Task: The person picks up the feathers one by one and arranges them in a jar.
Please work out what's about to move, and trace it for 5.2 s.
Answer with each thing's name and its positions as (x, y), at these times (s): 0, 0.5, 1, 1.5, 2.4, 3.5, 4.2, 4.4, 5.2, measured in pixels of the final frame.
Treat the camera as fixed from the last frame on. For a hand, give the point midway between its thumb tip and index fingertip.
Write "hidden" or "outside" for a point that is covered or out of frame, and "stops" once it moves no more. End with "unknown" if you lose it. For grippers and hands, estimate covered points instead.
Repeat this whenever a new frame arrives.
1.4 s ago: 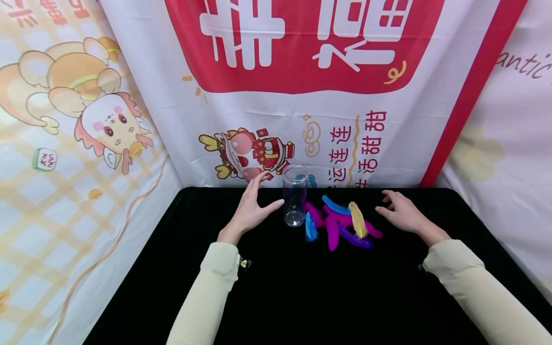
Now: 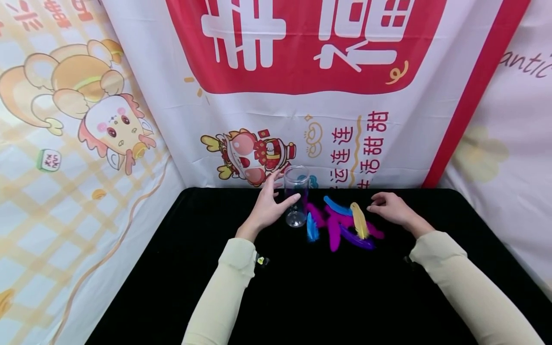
yellow feather: (360, 220) (360, 220) (360, 220) (360, 220) (358, 220) (361, 215) (361, 211) (361, 210) (359, 204)
right hand: (365, 203) (360, 207) (357, 210) (356, 209) (351, 215) (356, 209) (356, 207) (357, 206) (355, 201)

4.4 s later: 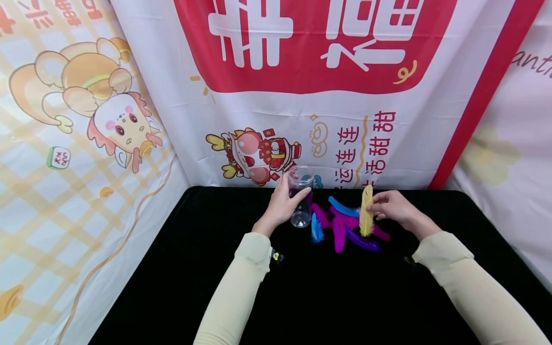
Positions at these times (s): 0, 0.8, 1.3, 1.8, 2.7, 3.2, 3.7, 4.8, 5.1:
yellow feather: (367, 211) (365, 204) (363, 199) (359, 191) (354, 182) (349, 176) (345, 174) (336, 165) (333, 162)
right hand: (362, 207) (360, 201) (358, 197) (354, 190) (350, 180) (345, 175) (341, 173) (332, 163) (329, 160)

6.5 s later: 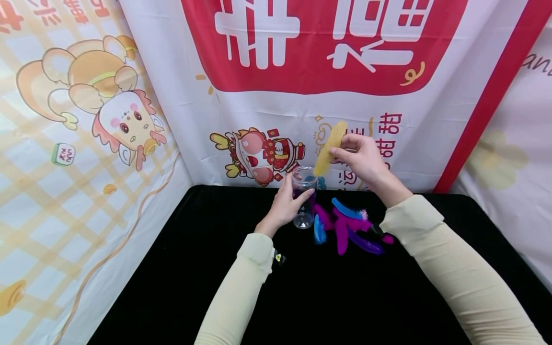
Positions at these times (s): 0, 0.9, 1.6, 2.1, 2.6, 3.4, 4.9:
yellow feather: (329, 149) (321, 159) (316, 166) (315, 167) (312, 172) (303, 206) (303, 206)
right hand: (325, 148) (317, 161) (313, 167) (310, 170) (309, 172) (311, 172) (321, 179)

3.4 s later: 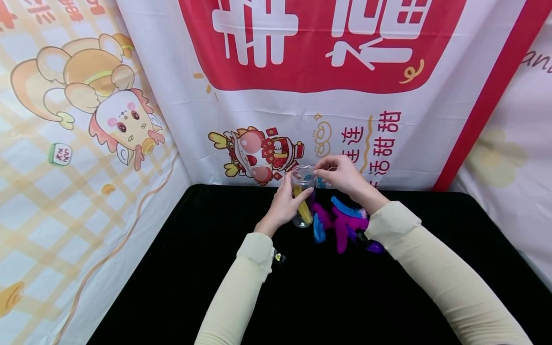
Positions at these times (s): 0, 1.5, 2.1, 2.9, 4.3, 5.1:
right hand: (310, 171) (320, 178) (321, 190) (323, 201) (319, 213) (321, 210)

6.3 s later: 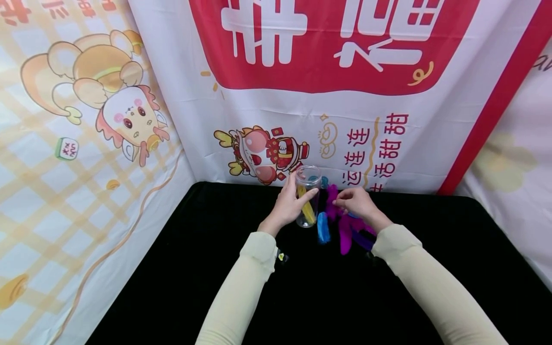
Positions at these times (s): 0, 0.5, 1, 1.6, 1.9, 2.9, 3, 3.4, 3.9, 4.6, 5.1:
magenta feather: (332, 201) (332, 196) (327, 193) (323, 188) (323, 183) (323, 170) (323, 168) (320, 158) (313, 159) (307, 161) (306, 166)
right hand: (329, 202) (330, 198) (325, 194) (319, 187) (318, 182) (317, 169) (318, 167) (317, 158) (310, 159) (305, 159) (303, 169)

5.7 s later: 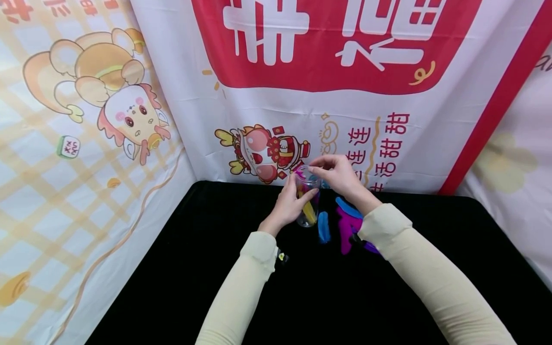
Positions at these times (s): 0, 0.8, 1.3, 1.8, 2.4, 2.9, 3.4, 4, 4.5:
magenta feather: (303, 180) (302, 181) (306, 182) (309, 208) stops
right hand: (304, 168) (300, 171) (306, 170) (307, 171) (310, 172) (315, 174) (323, 179) (330, 186) (334, 194)

